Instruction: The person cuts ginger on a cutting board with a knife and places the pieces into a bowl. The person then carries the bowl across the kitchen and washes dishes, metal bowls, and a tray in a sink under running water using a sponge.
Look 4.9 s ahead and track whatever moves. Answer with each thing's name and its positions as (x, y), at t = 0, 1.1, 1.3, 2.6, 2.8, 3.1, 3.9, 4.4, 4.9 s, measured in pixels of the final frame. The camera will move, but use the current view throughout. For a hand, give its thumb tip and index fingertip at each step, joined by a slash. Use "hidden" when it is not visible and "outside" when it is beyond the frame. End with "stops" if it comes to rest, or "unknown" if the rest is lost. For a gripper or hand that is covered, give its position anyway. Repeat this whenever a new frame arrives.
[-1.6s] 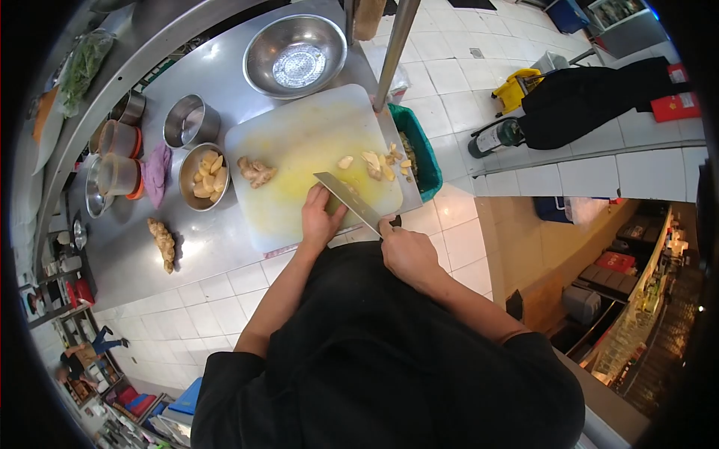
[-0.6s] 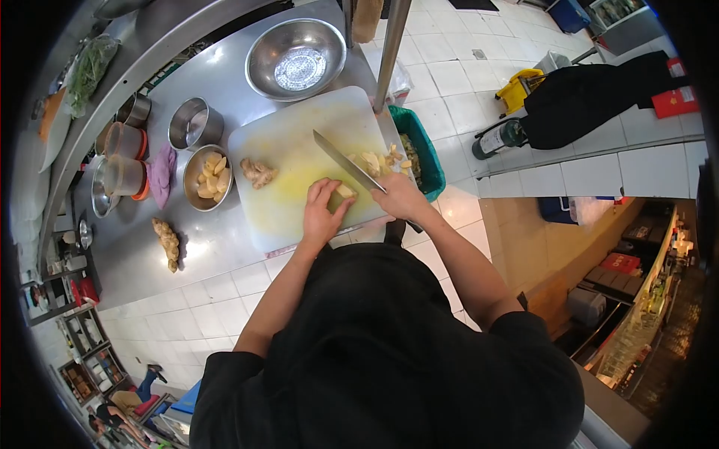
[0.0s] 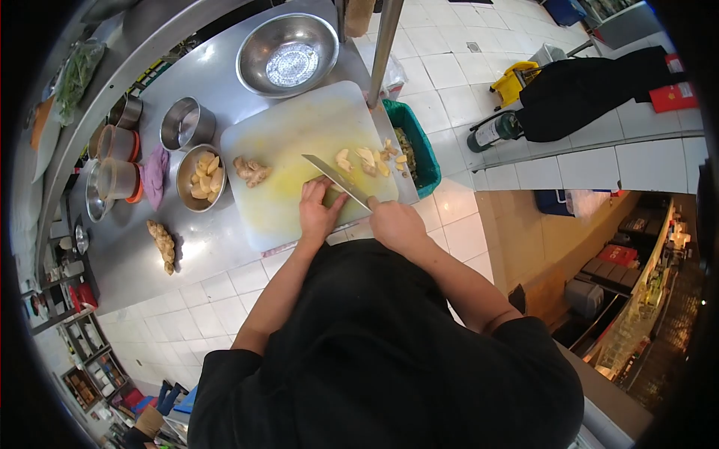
steel cleaver knife: (339, 182) (332, 176) (361, 168) (410, 152) (402, 159) (423, 141) (445, 186) (339, 181) (348, 159)
pile of thin ginger peelings: (380, 159) (380, 159) (380, 159) (395, 155) hidden hidden hidden hidden hidden
right hand: (377, 215)/(378, 208) (362, 193)/(366, 194) (383, 196)/(388, 202) (419, 186)/(423, 199) (413, 186)/(416, 199) (428, 170)/(428, 182) (452, 216)/(451, 216) (381, 223)/(376, 199) (375, 191)/(373, 184)

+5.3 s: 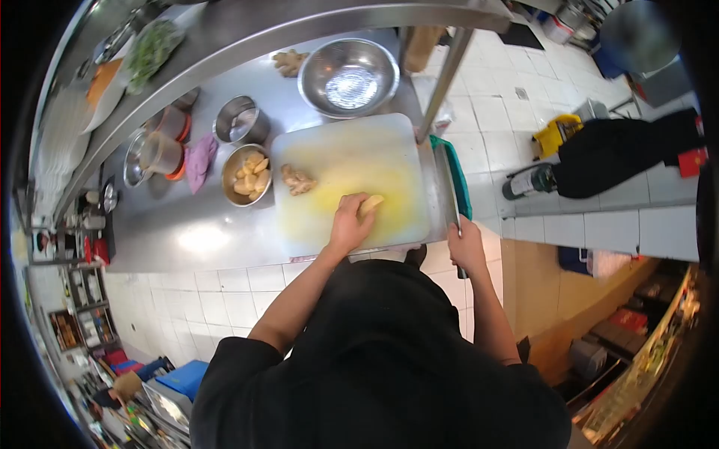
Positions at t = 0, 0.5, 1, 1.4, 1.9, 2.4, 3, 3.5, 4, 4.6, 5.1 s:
steel cleaver knife: (451, 193) (403, 193) (395, 195) (363, 206) (360, 210) (359, 182) (370, 191) (357, 194) (366, 198) (363, 199) (358, 192)
small knobby ginger piece: (298, 180) (298, 180) (353, 202) (354, 202) (358, 202) (356, 207) (360, 212) (359, 210) (367, 216) stops
left hand: (373, 212)/(368, 198) (256, 176)/(242, 172) (354, 218)/(351, 196) (357, 218)/(350, 197) (358, 218)/(348, 197) (357, 216)/(349, 195) (358, 211)/(352, 200) (355, 210)/(353, 197) (360, 208)/(358, 204) stops
right hand: (450, 226)/(445, 225) (418, 226)/(422, 229) (411, 229)/(416, 219) (391, 249)/(396, 239) (392, 252)/(395, 245) (385, 207)/(389, 198) (396, 231)/(400, 222) (387, 229)/(388, 219) (397, 237)/(400, 228) (388, 233)/(394, 224) (382, 222)/(386, 216)

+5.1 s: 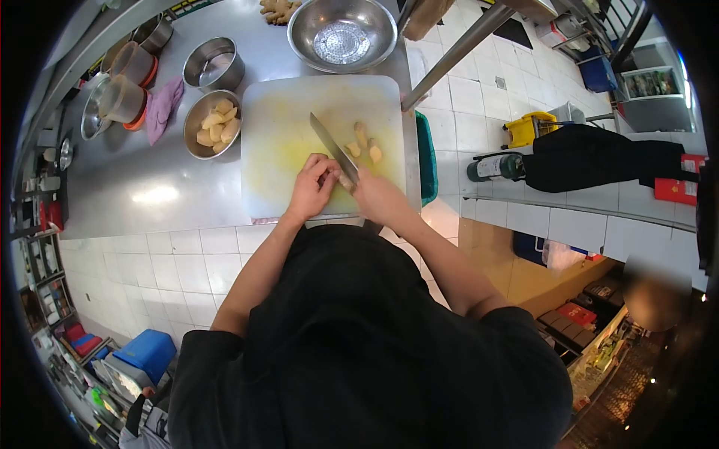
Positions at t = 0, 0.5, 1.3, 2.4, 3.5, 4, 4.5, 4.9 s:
steel cleaver knife: (337, 152) (341, 153) (351, 150) (334, 175) (344, 163) (333, 153) (353, 158) (349, 170)
small knobby ginger piece: (340, 177) (343, 180) (345, 183) hidden (336, 176) (331, 172) (319, 182) (319, 182)
left hand: (336, 174)/(337, 169) (334, 175)/(337, 169) (336, 194)/(342, 188) (326, 179)/(325, 169) (333, 183)/(333, 171) (334, 182)/(331, 163) (319, 189)/(316, 179) (316, 190)/(317, 182)
right hand: (359, 187)/(364, 181) (364, 190)/(367, 182) (369, 184)/(374, 177) (375, 213)/(374, 200) (376, 209)/(377, 200) (360, 191)/(364, 186) (370, 193)/(371, 188) (364, 200)/(357, 201)

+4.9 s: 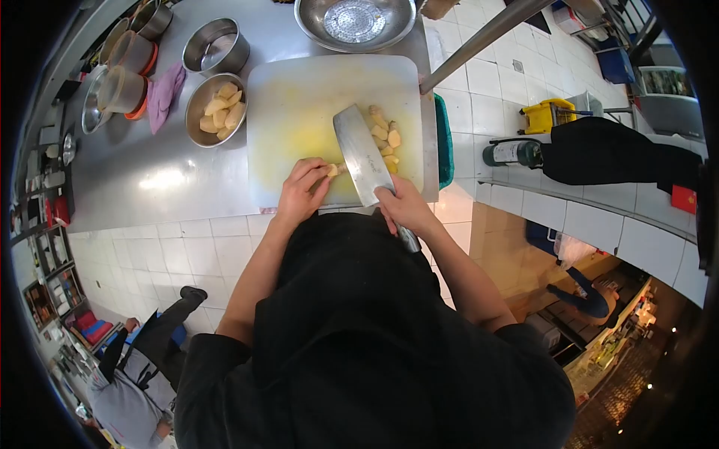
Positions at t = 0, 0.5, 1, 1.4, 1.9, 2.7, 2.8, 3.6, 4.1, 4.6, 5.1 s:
steel cleaver knife: (364, 158) (351, 152) (369, 149) (339, 171) (348, 178) (353, 138) (345, 143) (315, 167) (349, 138) (344, 149) (353, 138)
small knobby ginger piece: (331, 171) (332, 171) (344, 171) hidden hidden (318, 159) stops
left hand: (328, 179)/(328, 170) (329, 180)/(329, 175) (345, 179)/(341, 166) (343, 177)/(341, 163) (343, 181)/(344, 167) (314, 173)/(308, 162) (318, 173)/(312, 162) (320, 175)/(315, 164) (313, 164)/(310, 153) stops
right hand: (379, 190)/(372, 191) (368, 184)/(365, 186) (383, 183)/(381, 185) (384, 215)/(380, 187) (387, 223)/(386, 194) (379, 187)/(378, 167) (374, 186)/(370, 167) (364, 204)/(353, 178) (367, 174)/(361, 172) (361, 182)/(357, 182) (368, 171)/(362, 172)

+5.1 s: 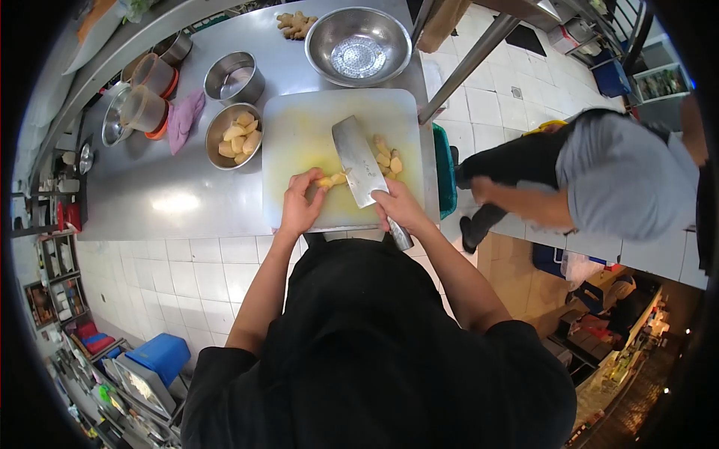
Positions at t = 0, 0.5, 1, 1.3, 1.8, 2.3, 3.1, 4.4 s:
steel cleaver knife: (358, 164) (389, 150) (353, 179) (359, 187) (344, 185) (345, 199) (359, 171) (340, 175)
small knobby ginger piece: (325, 182) (330, 176) (329, 191) (334, 196) (345, 199) stops
left hand: (324, 190)/(321, 176) (321, 171)/(325, 150) (332, 205)/(325, 194) (334, 204)/(329, 188) (345, 208)/(342, 190) (345, 213)/(341, 191) (346, 210)/(339, 187) (344, 212)/(337, 193)
right hand: (372, 193)/(367, 195) (397, 186)/(390, 184) (376, 218)/(382, 217) (381, 222)/(385, 219) (376, 231)/(376, 212) (373, 245)/(379, 225) (375, 203)/(379, 209) (364, 213)/(367, 209)

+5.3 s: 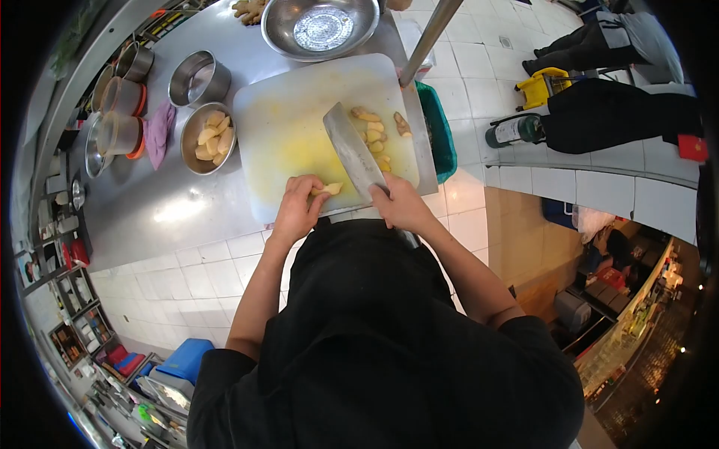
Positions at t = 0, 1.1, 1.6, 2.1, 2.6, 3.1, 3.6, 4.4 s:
steel cleaver knife: (355, 154) (330, 164) (296, 175) (313, 173) (329, 157) (313, 162) (314, 178) (302, 182)
small knobby ginger piece: (328, 190) (322, 196) (310, 194) (320, 188) (312, 179) (309, 181) (305, 187) (295, 192)
left hand: (324, 198)/(320, 184) (321, 203)/(319, 196) (326, 193)/(316, 178) (328, 191)/(317, 184) (308, 189)/(301, 182) stops
right hand: (372, 190)/(374, 189) (343, 192)/(346, 196) (348, 210)/(342, 188) (359, 210)/(357, 193) (360, 194)/(361, 188) (361, 197)/(354, 179) (360, 212)/(354, 190) (357, 212)/(346, 192)

